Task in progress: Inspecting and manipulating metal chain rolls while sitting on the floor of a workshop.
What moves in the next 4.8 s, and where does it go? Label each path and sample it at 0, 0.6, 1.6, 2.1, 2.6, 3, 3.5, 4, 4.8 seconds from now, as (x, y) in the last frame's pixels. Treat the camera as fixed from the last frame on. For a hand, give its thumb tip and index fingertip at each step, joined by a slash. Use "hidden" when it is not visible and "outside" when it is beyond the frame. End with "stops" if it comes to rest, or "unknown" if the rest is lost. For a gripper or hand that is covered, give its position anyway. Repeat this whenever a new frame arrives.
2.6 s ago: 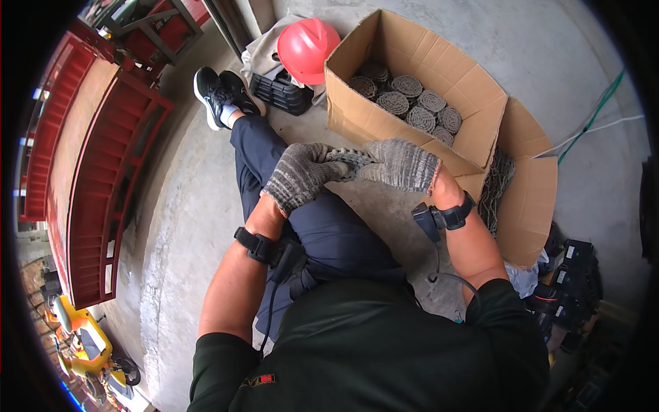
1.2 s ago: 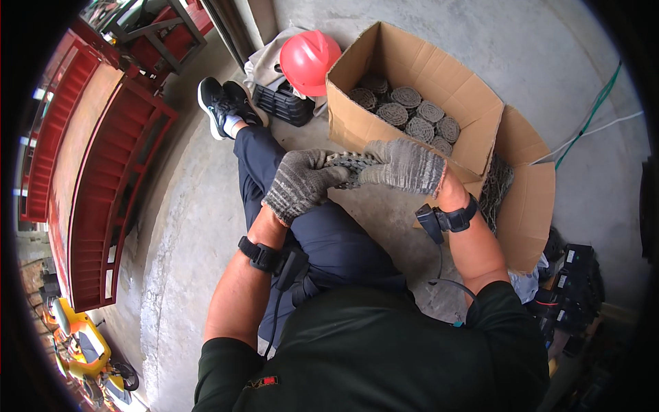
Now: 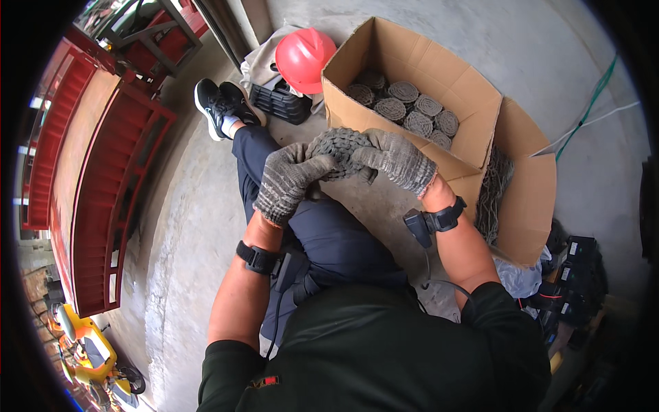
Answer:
coiled metal chain roll: (341, 152) (331, 150) (475, 180) (472, 108) (448, 76) (422, 65) (374, 86) (373, 76) (371, 78)
left hand: (328, 156)/(330, 159) (316, 152)/(317, 164) (405, 144)/(411, 130) (379, 117)/(377, 103) (347, 165)/(340, 151) (378, 190)/(383, 171) (375, 177)/(379, 159) stops
right hand: (356, 155)/(354, 153) (362, 146)/(350, 145) (433, 150)/(445, 102) (473, 103)/(468, 81) (452, 77)/(452, 65) (427, 70)/(426, 59) (376, 89)/(374, 80) (378, 81)/(380, 78) (402, 89)/(408, 90)

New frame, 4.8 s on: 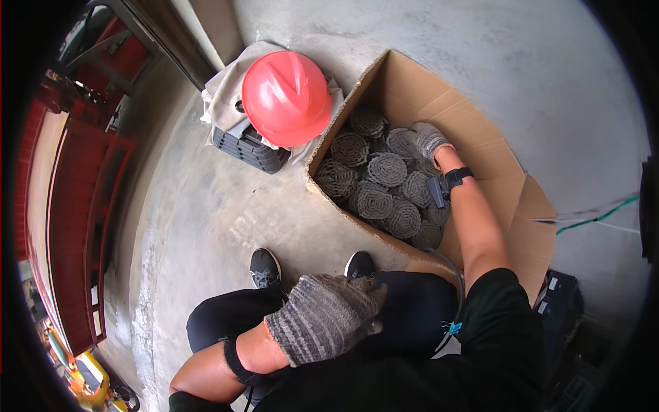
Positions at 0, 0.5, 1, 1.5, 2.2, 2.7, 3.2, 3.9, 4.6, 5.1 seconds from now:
loose metal chain length: hidden hidden hidden hidden hidden hidden hidden hidden (522, 255) (574, 315)
left hand: (376, 326)/(378, 291) (382, 295)/(390, 266) (353, 234)/(350, 214) (289, 235)/(283, 219) (305, 242)/(298, 224) (301, 244)/(294, 224) (307, 247)/(300, 227) (308, 251)/(301, 231) (311, 248)/(308, 232) (319, 275)/(320, 256)
right hand: (404, 135)/(409, 133) (503, 215)/(499, 211) (499, 272)/(499, 261) (479, 229)/(479, 222) (482, 242)/(483, 238) (486, 250)/(490, 240) (466, 238)/(466, 232) (455, 240)/(454, 235) (538, 249)/(533, 242) (636, 277)/(635, 262)

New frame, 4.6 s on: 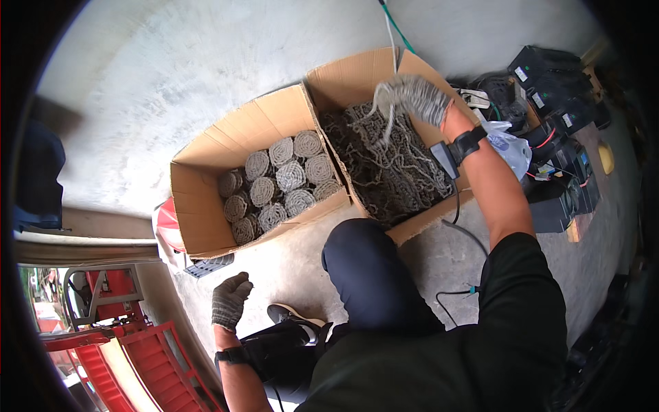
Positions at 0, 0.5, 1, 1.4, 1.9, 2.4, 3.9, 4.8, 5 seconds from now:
loose metal chain length: (387, 115) (361, 104) (197, 248) (244, 151) (287, 224) (295, 277) (286, 233) stops
left hand: (249, 284)/(246, 276) (234, 296)/(233, 286) (224, 257)/(214, 236) (248, 221)/(247, 209) (226, 219)/(227, 210) (259, 262)/(257, 246) (281, 245)/(281, 227) (288, 244)/(289, 227) (281, 243)/(278, 218)
right hand: (387, 93)/(382, 94) outside/(222, 5) (189, 275)/(187, 261) (253, 131)/(246, 153) (299, 196)/(308, 182) (271, 271)/(254, 248) (301, 235)/(295, 225) (300, 239)/(292, 230) (295, 243)/(286, 231)

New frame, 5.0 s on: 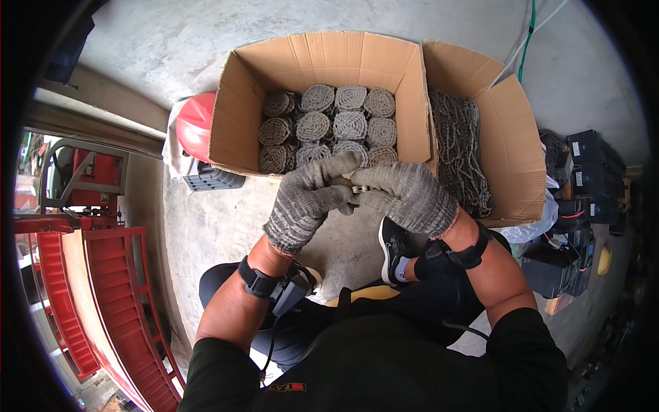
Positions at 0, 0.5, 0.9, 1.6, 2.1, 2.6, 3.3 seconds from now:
loose metal chain length: (359, 188) (362, 190) (357, 186) (372, 202) (366, 197) (365, 192) (438, 200)
left hand: (348, 192)/(353, 163) (352, 191)/(354, 166) (356, 199)/(356, 172) (364, 208)/(373, 182) (355, 197)/(362, 172) (359, 192)/(358, 166) (375, 153)/(407, 124)
right hand: (365, 199)/(358, 180) (366, 200)/(359, 182) (365, 201)/(364, 191) (369, 215)/(358, 192) (365, 217)/(355, 188) (362, 200)/(354, 183) (386, 115)/(384, 109)

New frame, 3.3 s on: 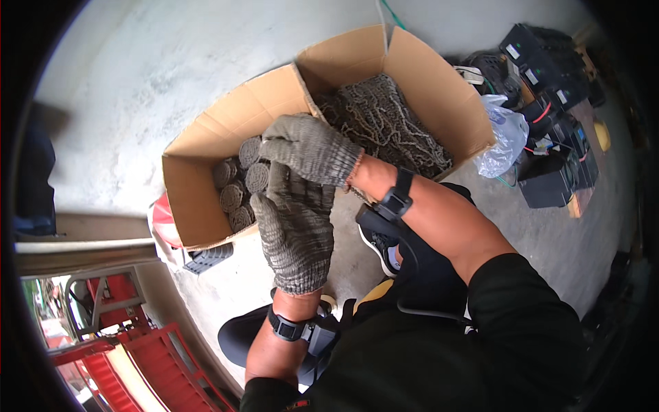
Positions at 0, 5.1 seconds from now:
right hand: (265, 154)/(266, 147) (306, 129)/(305, 125)

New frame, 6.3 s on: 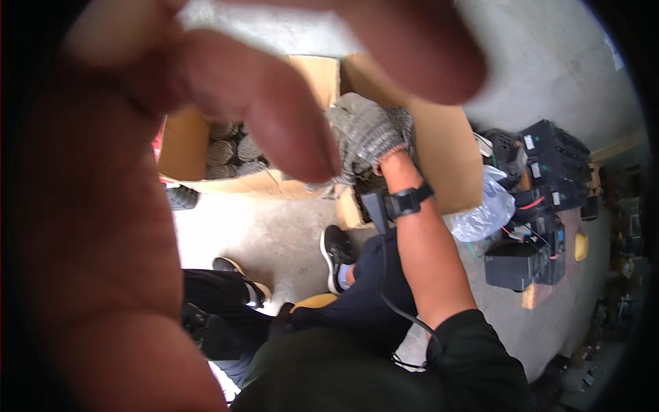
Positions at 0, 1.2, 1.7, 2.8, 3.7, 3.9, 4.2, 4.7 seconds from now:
gray knit work glove: (345, 165) (259, 168) (249, 197) (255, 193) (248, 197) (250, 193) (248, 202) (271, 212)
left hand: outside (216, 170)/(219, 165) (228, 200)/(232, 196) (268, 216)/(261, 195) (237, 193)/(247, 190) (238, 196)/(248, 184) (239, 205)/(250, 192) (289, 224)/(287, 194)
right hand: (347, 111)/(354, 109) (330, 123)/(335, 120) (329, 114)/(334, 113) (270, 207)/(276, 193) (256, 229)/(253, 223) (259, 239)/(257, 234) (251, 240)/(231, 218) (247, 254)/(254, 242)

